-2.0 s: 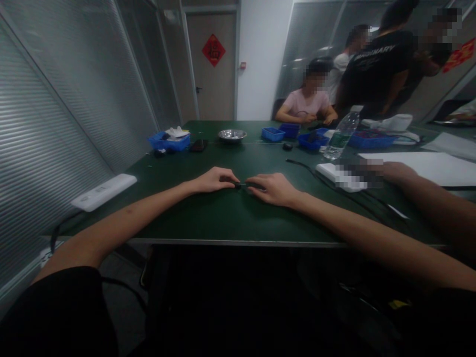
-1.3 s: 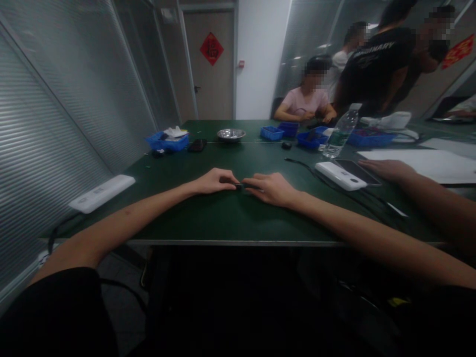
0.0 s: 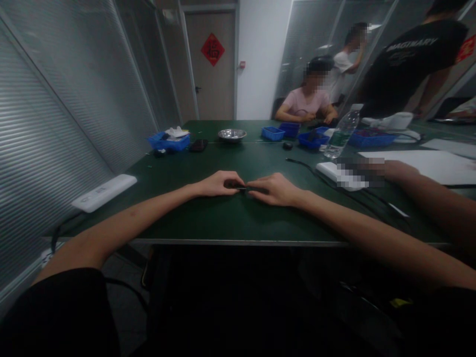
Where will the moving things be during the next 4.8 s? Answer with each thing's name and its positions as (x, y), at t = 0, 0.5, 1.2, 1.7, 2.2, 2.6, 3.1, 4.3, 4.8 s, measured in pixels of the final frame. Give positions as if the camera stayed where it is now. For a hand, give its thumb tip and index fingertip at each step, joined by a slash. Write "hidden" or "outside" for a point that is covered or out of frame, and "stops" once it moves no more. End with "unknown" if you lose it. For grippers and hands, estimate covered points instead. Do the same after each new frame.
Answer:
left hand: (238, 193)/(246, 188) (239, 194)/(246, 188) (239, 196)/(246, 190) (240, 196)/(246, 190) (240, 196)/(246, 190) (239, 194)/(244, 190) (239, 194)/(240, 188) (176, 161)/(175, 158) (174, 160)/(170, 159)
right hand: (253, 195)/(246, 189) (256, 195)/(251, 192) (254, 198)/(253, 195) (255, 199)/(254, 197) (255, 199)/(254, 197) (254, 199)/(253, 196) (254, 198)/(250, 192) stops

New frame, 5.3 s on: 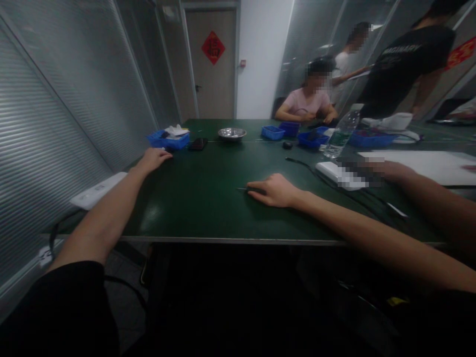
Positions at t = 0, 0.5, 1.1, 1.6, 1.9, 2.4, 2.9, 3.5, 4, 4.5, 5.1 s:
thin metal pin tool: (243, 188) (243, 188) (244, 188) (244, 188) (243, 188) (244, 185) (245, 185) (246, 183) (246, 184) (246, 182) (249, 180)
small black plastic part: hidden hidden (223, 174) (237, 186) (236, 186) (238, 185) (238, 186) (240, 185) (243, 187) (244, 185) (221, 169)
left hand: (172, 158)/(173, 159) (171, 158)/(169, 157) (220, 175)/(223, 172) (234, 187)/(239, 184) (234, 187)/(238, 185) (235, 187)/(239, 185) (235, 188)/(240, 185) (238, 188)/(245, 185) (239, 190)/(247, 185) (240, 190)/(249, 186) (219, 170)/(224, 167)
right hand: (252, 194)/(248, 188) (252, 194)/(248, 188) (252, 194)/(248, 187) (251, 194)/(249, 187) (250, 194)/(248, 187) (251, 192)/(249, 186) (252, 191)/(249, 185) (251, 191)/(248, 184) (251, 190)/(248, 183) (251, 189)/(249, 183) (254, 185)/(254, 181)

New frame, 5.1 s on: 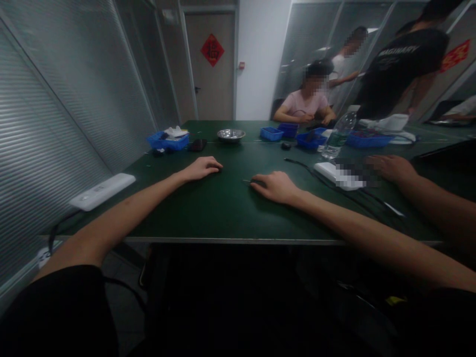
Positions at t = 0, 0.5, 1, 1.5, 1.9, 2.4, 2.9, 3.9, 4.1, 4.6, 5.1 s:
small black plastic part: hidden hidden hidden hidden (217, 171) (239, 186) (241, 187) (193, 160) (179, 158) hidden hidden
small black plastic part: hidden hidden hidden hidden hidden hidden hidden hidden hidden (186, 160) (237, 182)
left hand: (218, 171)/(223, 168) (171, 159)/(174, 157) (169, 160)/(168, 156) (172, 158)/(172, 155) (214, 172)/(217, 168) (235, 188)/(239, 185) (238, 189)/(245, 184) (193, 161)/(196, 158) (179, 158)/(180, 157) (188, 162)/(188, 159) (234, 183)/(238, 182)

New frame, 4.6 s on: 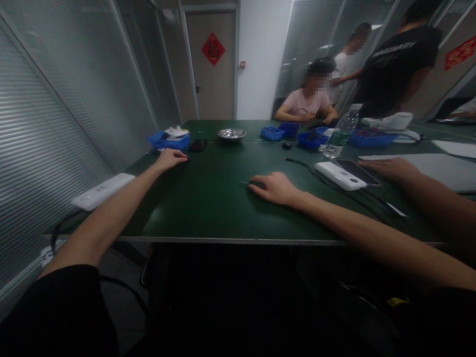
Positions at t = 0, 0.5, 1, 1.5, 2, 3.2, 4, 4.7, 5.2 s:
small black plastic part: (187, 160) (237, 181) (237, 182) (237, 183) (241, 185) (230, 177) hidden hidden hidden
left hand: (189, 161)/(188, 159) (235, 183)/(239, 181) (235, 184)/(239, 182) (235, 183)/(239, 181) (237, 188)/(245, 181) (228, 178)/(233, 176) (171, 159)/(172, 155) stops

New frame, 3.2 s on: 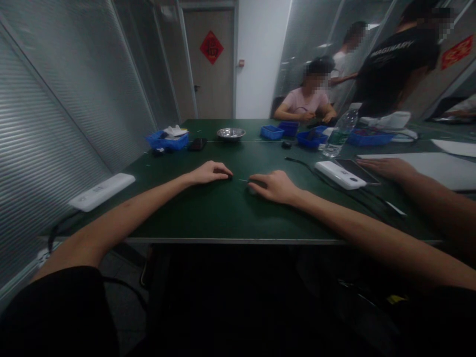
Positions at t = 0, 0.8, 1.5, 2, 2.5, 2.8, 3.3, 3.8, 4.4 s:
left hand: (228, 178)/(233, 176) (170, 159)/(171, 155) (172, 159)/(173, 156) (171, 161)/(174, 157) (163, 161)/(165, 157) stops

